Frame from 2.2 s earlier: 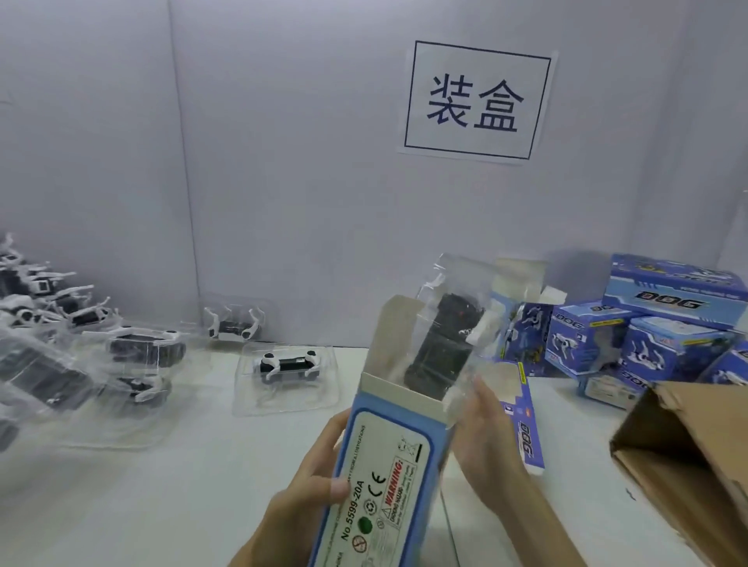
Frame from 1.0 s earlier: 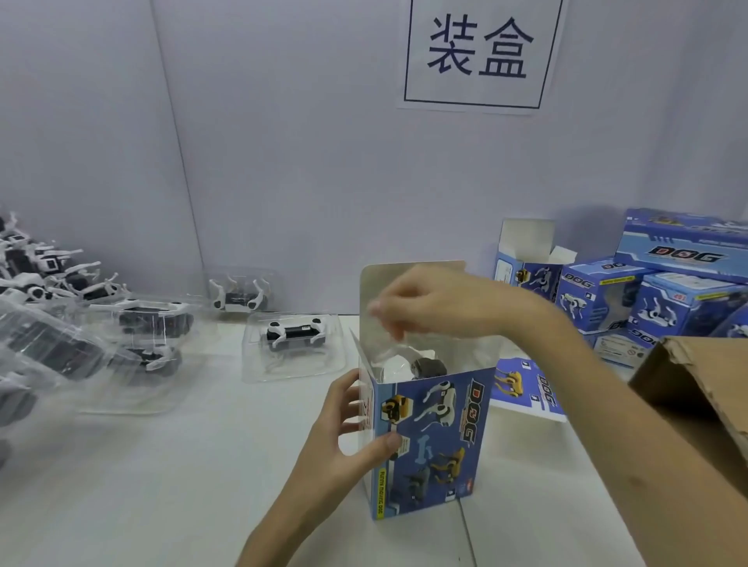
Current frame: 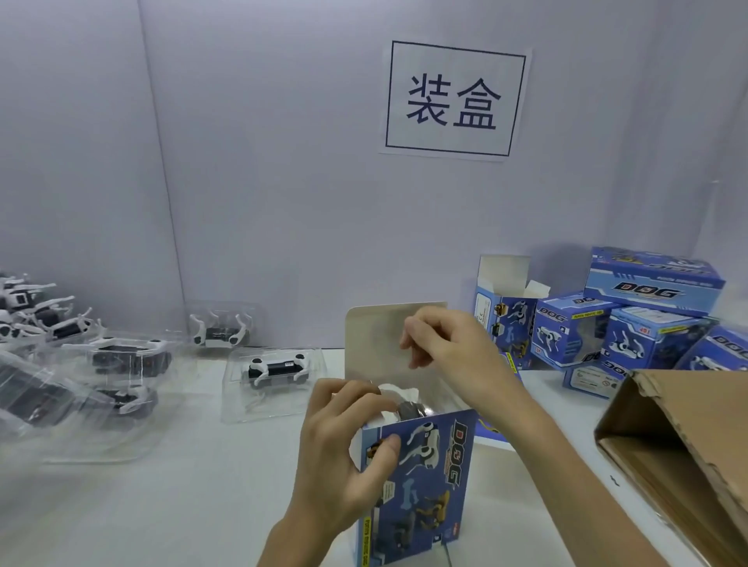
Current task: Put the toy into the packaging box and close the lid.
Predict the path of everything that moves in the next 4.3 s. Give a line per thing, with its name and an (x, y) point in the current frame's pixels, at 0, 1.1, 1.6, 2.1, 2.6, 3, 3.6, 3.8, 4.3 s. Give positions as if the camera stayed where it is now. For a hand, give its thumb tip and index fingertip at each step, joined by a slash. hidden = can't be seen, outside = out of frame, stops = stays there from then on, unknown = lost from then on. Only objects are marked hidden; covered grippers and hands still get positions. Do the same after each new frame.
blue DOG toy box: (417, 482) (409, 484) (415, 480) (418, 472) (400, 460) (395, 459) stops
left hand: (396, 424)/(398, 405) (391, 423)/(387, 419) (393, 425)/(391, 415) (386, 437)/(379, 400) (356, 410)/(351, 383) (394, 423)/(353, 376) (443, 462)/(343, 376) (444, 464)/(343, 378) (446, 474)/(336, 377)
right hand: (406, 319)/(405, 347) (449, 377)/(435, 357) (436, 376)/(442, 332) (462, 361)/(449, 386) (427, 388)/(416, 381) (368, 401)/(382, 388) (378, 372)/(352, 358) (377, 382)/(351, 367) (362, 404)/(343, 361)

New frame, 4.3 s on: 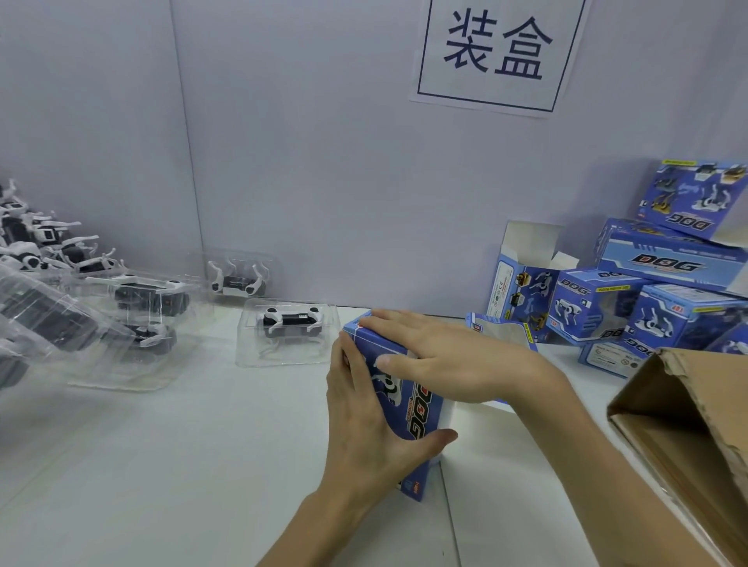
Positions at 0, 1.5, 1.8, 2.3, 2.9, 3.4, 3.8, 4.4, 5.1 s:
blue DOG toy box: (406, 407) (396, 384) (396, 386) (396, 379) (386, 367) (411, 353) outside hidden hidden
robot dog toy in clear tray: hidden hidden hidden hidden (387, 339) (423, 329) outside hidden hidden
blue DOG toy box: (505, 336) (505, 336) (505, 336) (505, 336) (505, 336) (505, 336) (505, 336) (559, 359) (453, 361)
left hand: (455, 430)/(351, 326) (358, 359)/(369, 336) (353, 351)/(364, 331) (369, 366)/(338, 312) (363, 409)/(369, 350) (371, 401)/(359, 341) (397, 406)/(392, 358) (389, 408)/(382, 378) (387, 385)/(380, 383)
right hand: (376, 354)/(358, 312) (423, 361)/(414, 342) (427, 357)/(419, 333) (430, 366)/(452, 318) (462, 357)/(431, 362) (488, 354)/(458, 365) (659, 359)/(668, 350) (510, 381)/(508, 362) (445, 376)/(466, 357)

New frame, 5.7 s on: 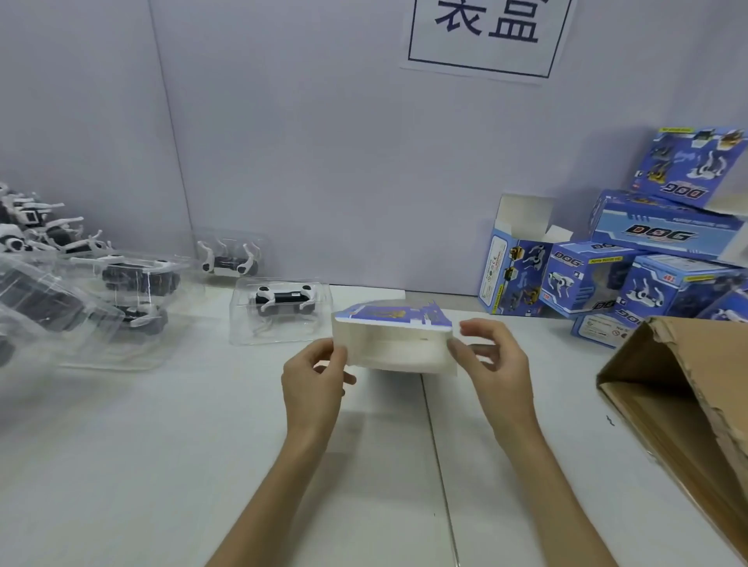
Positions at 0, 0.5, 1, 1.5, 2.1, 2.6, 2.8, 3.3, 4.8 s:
blue DOG toy box: (393, 337) (414, 351) (413, 361) (331, 293) (345, 288) (333, 280) (260, 285) (247, 290) (341, 320)
robot dog toy in clear tray: (283, 303) (283, 303) (283, 303) (283, 303) (283, 303) (283, 303) hidden hidden (432, 380)
left hand: (339, 349)/(352, 347) (351, 357)/(361, 363) (362, 334)/(394, 353) (335, 327)/(333, 318) (359, 338)/(322, 303) (359, 328)/(317, 308) (264, 306)/(289, 299) (247, 313)/(285, 308) (344, 333)/(344, 340)
right hand: (449, 341)/(460, 325) (479, 330)/(453, 337) (481, 333)/(466, 347) (460, 331)/(447, 356) (450, 354)/(461, 373) (464, 346)/(457, 361) (413, 363)/(409, 354) (316, 321)/(309, 300) (411, 404)/(425, 382)

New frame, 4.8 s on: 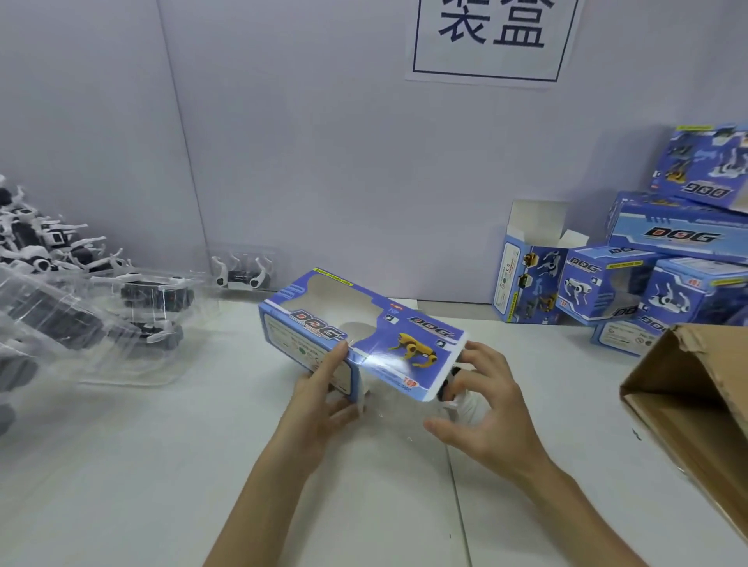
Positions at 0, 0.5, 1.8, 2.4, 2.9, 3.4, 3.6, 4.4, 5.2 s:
blue DOG toy box: (351, 333) (352, 344) (461, 391) (462, 397) (467, 406) (465, 403) (468, 400) (458, 404) (433, 366)
robot dog toy in clear tray: (442, 397) (430, 375) (449, 313) (443, 318) (454, 322) (471, 314) (467, 319) (434, 312) (435, 290)
left hand: (353, 346)/(355, 353) (347, 345)/(365, 353) (451, 413)/(405, 347) (448, 416)/(411, 345) (459, 376)/(439, 309) (455, 345)/(451, 343) (458, 344)/(450, 345) (447, 344)/(444, 346) (407, 317)/(414, 310)
right hand: (423, 419)/(437, 396) (494, 378)/(494, 325) (533, 332)/(518, 327) (445, 311)/(433, 315) (447, 330)/(449, 338) (495, 307)/(477, 287) (514, 313)/(525, 304) (516, 310)/(503, 315) (465, 299)/(462, 254)

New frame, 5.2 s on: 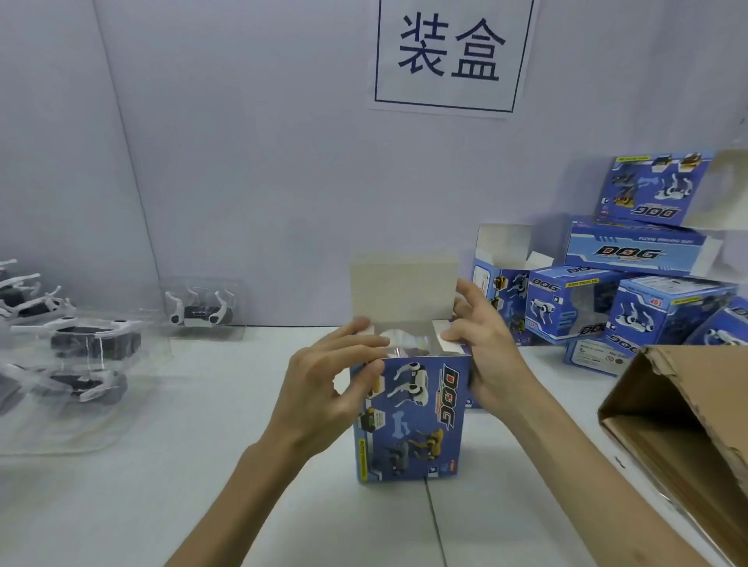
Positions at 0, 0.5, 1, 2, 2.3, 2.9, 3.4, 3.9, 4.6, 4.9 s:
blue DOG toy box: (409, 409) (361, 354) (364, 341) (362, 339) (357, 341) (357, 344) (356, 341) (354, 338) (370, 324) (383, 326)
left hand: (378, 358)/(386, 349) (330, 307)/(346, 311) (341, 310)/(358, 298) (348, 313)/(354, 303) (327, 309)/(330, 301) (354, 324)/(344, 300) (355, 324)/(351, 308) (361, 324)/(365, 306) (414, 341)/(336, 283) (429, 345)/(357, 283)
right hand: (439, 333)/(433, 286) (393, 302)/(379, 274) (366, 302)/(365, 290) (365, 304)/(353, 292) (367, 304)/(354, 292) (369, 318)/(337, 293) (375, 307)/(383, 307) (369, 305)/(373, 308) (374, 292)/(382, 294) (374, 283)/(364, 266)

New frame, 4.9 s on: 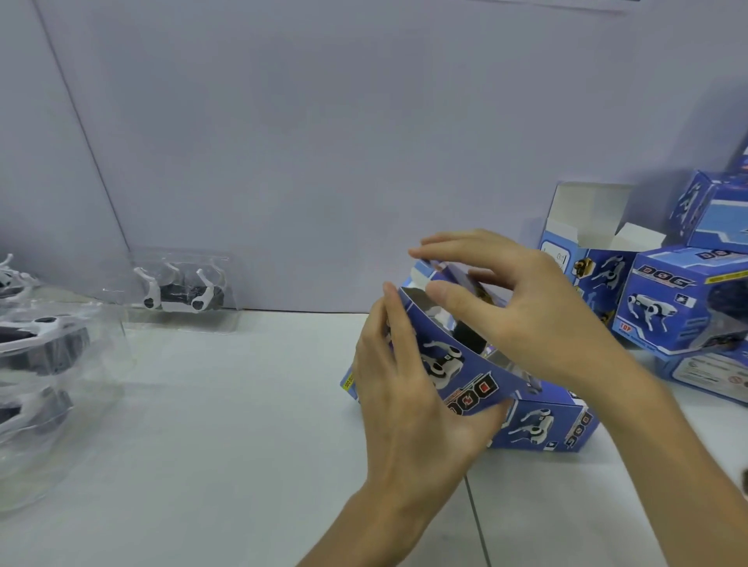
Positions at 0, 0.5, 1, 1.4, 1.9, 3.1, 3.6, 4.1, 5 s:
blue DOG toy box: (442, 357) (436, 357) (451, 349) (433, 349) (420, 351) (442, 366) (413, 366) (422, 353) (422, 352)
left hand: (517, 389)/(399, 281) (502, 386)/(396, 289) (501, 384)/(438, 303) (484, 376)/(415, 290) (457, 359)/(406, 302) (437, 332)/(424, 296) (404, 320)/(390, 271) (392, 330)/(394, 287) (402, 321)/(401, 305)
right hand: (428, 283)/(410, 252) (409, 287)/(389, 260) (445, 296)/(445, 279) (446, 311)/(421, 282) (436, 305)/(422, 282) (425, 299)/(417, 270) (407, 323)/(383, 262) (440, 318)/(435, 277) (449, 313)/(437, 284)

